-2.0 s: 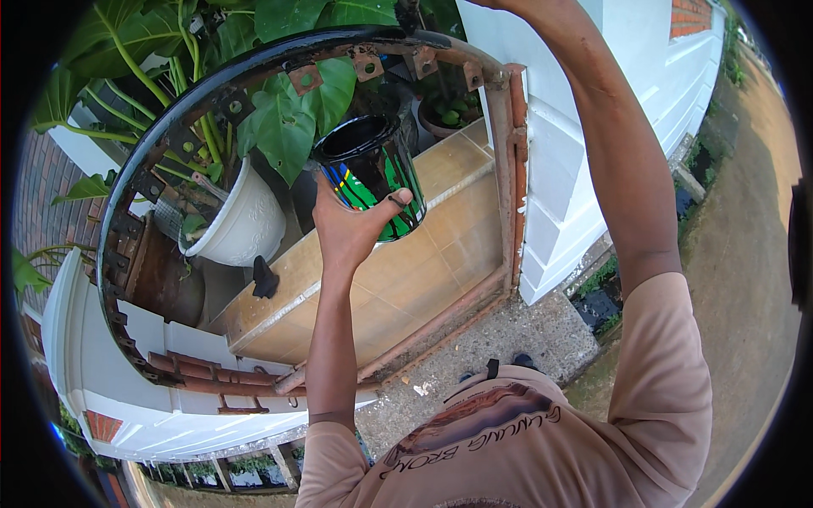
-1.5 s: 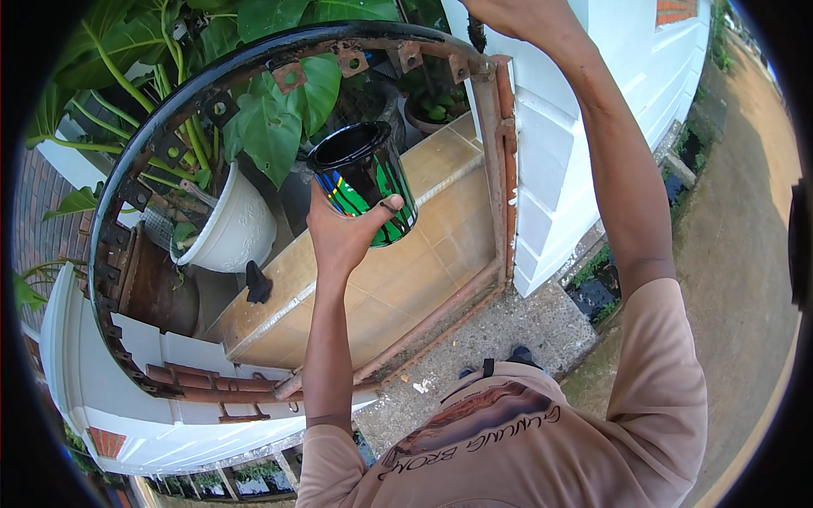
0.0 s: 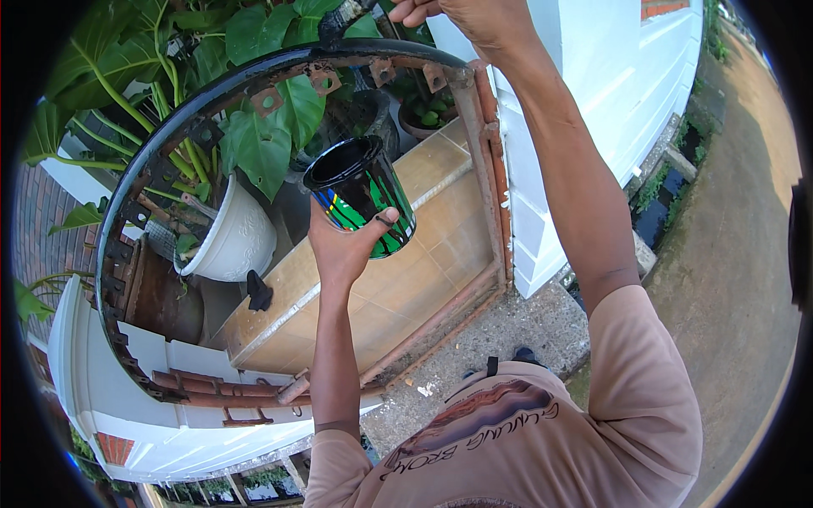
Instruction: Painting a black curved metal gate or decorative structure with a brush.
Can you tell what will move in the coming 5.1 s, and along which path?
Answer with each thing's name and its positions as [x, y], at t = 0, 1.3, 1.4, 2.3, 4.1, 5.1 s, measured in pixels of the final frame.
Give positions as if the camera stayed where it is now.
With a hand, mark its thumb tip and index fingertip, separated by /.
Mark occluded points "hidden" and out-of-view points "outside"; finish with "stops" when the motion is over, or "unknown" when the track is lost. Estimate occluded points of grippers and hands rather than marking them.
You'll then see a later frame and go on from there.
black and green paint can: [360, 193] [356, 202] [347, 209] [331, 241] hidden [353, 224]
black paintbrush with gold-tipped handle: [362, 6] [312, 29] [308, 31] hidden [504, 49] [490, 112]
left hand: [394, 212]/[347, 181] [389, 218]/[339, 188] [380, 225]/[331, 198] [361, 261]/[316, 223] unknown
right hand: outside outside outside outside [512, 62]/[510, 50] [486, 109]/[487, 98]

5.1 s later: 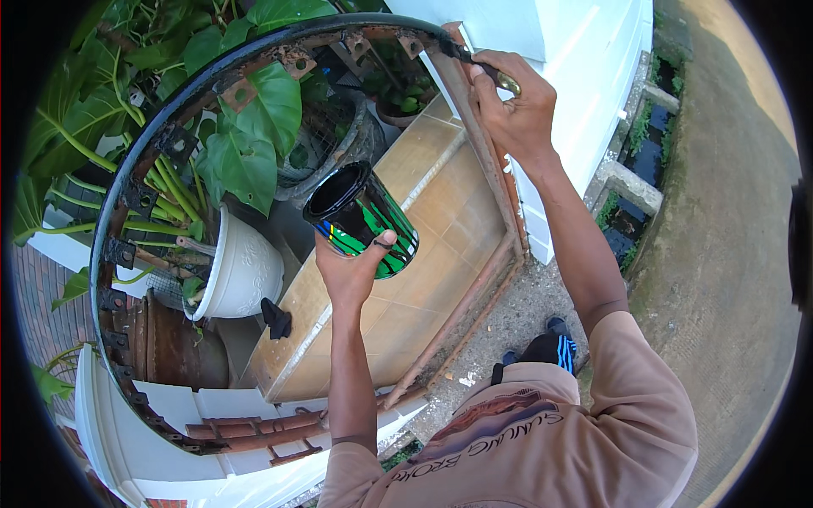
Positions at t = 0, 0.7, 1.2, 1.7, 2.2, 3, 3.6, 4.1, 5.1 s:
black and green paint can: [361, 217] [375, 204] [371, 207] [371, 209] [380, 212] [397, 217] [395, 215] [395, 212] [410, 214]
black paintbrush with gold-tipped handle: [480, 66] [438, 8] [438, 7] [426, 1] [432, 6] [414, 21] [426, 12] [412, 6] [483, 25]
left hand: [393, 231]/[346, 205] [408, 217]/[357, 196] stops
right hand: [475, 64]/[474, 52] [438, 6]/outside outside outside outside [406, 18]/[409, 17] [422, 2]/[427, 2] outside [487, 29]/[476, 20]

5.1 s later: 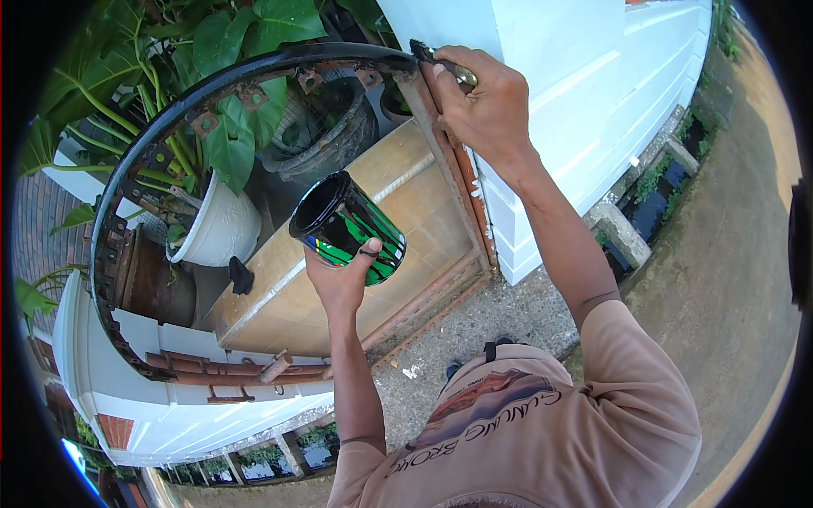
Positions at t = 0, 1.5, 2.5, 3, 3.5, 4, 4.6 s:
black and green paint can: [348, 227] [346, 204] [280, 242] [251, 267] [223, 299] [216, 325] [211, 287]
black paintbrush with gold-tipped handle: [443, 65] [285, 31] [175, 74] [210, 16] [91, 128] [84, 249] [125, 240]
left hand: [377, 240]/[333, 216] [380, 216]/[331, 193] [312, 251]/[263, 233] [274, 280]/[237, 256] [242, 319]/[210, 287] [234, 344]/[205, 314] [228, 303]/[205, 274]
right hand: [445, 71]/[439, 58] [266, 4]/[276, 6] [133, 57]/[153, 46] outside [67, 115]/[79, 117] [73, 245]/[75, 241] [133, 243]/[121, 236]

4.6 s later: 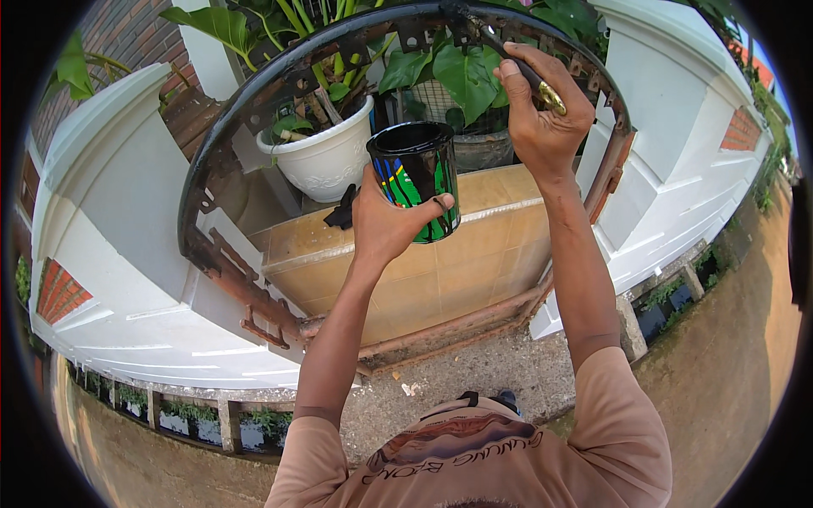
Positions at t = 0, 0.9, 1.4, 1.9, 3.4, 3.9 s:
black and green paint can: [415, 178] [440, 153] [450, 151] [460, 147] [459, 157] [463, 170]
black paintbrush with gold-tipped handle: [504, 53] [526, 89] [560, 52] [530, 46] [583, 43] [598, 66]
left hand: [448, 201]/[398, 164] [468, 172]/[422, 140] [478, 170]/[432, 137] [489, 166]/[440, 134] [488, 174]/[441, 141] [491, 188]/[446, 154]
right hand: [513, 65]/[515, 49] [523, 100]/[530, 87] [551, 51]/[555, 39] [523, 47]/[520, 38] [602, 32]/[597, 32] [602, 64]/[600, 55]

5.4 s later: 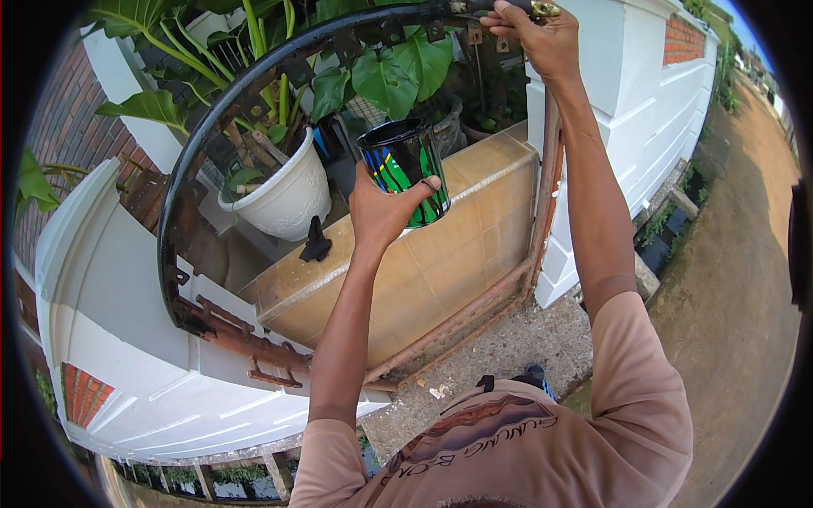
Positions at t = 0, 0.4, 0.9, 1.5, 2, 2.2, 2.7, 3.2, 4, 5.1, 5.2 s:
black and green paint can: [404, 171] [404, 180] [426, 246] [503, 300] [533, 279] [524, 276] [519, 268] [503, 277] [496, 256] [511, 127] [510, 126]
black paintbrush with gold-tipped handle: [493, 6] [510, 14] [585, 158] [606, 232] [611, 216] [611, 214] [608, 92] [571, 63] [580, 68] [560, 91] [565, 98]
left hand: [434, 184]/[386, 162] [433, 191]/[386, 169] [459, 267]/[410, 236] [536, 312]/[488, 297] [565, 290]/[522, 274] [557, 287]/[515, 274] [552, 275]/[508, 265] [535, 283]/[492, 277] [530, 259]/[480, 255] [536, 140]/[487, 125] [535, 139]/[485, 124]
right hand: [500, 7]/outside [509, 14]/[506, 9] [604, 160]/[598, 151] [617, 229]/[610, 228] [623, 219]/[613, 213] [621, 223]/[615, 209] [609, 106]/[614, 90] [571, 60]/[571, 63] [588, 75]/[583, 60] [565, 100]/[562, 88] [567, 104]/[563, 92]

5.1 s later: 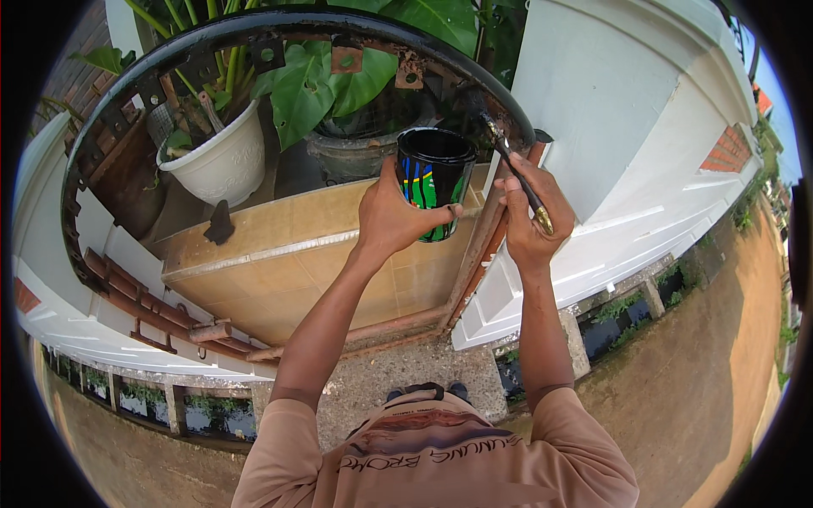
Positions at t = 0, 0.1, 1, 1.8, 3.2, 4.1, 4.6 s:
black and green paint can: [433, 183] [433, 181] [431, 178] [428, 178] [456, 197] [447, 203] [447, 199]
black paintbrush with gold-tipped handle: [511, 163] [513, 175] hidden [531, 149] [527, 192] stops
left hand: [456, 212]/[406, 168] [457, 209]/[406, 166] [458, 204]/[405, 164] [460, 206]/[406, 160] [480, 222]/[436, 181] [473, 230]/[430, 188] [473, 226]/[430, 184]

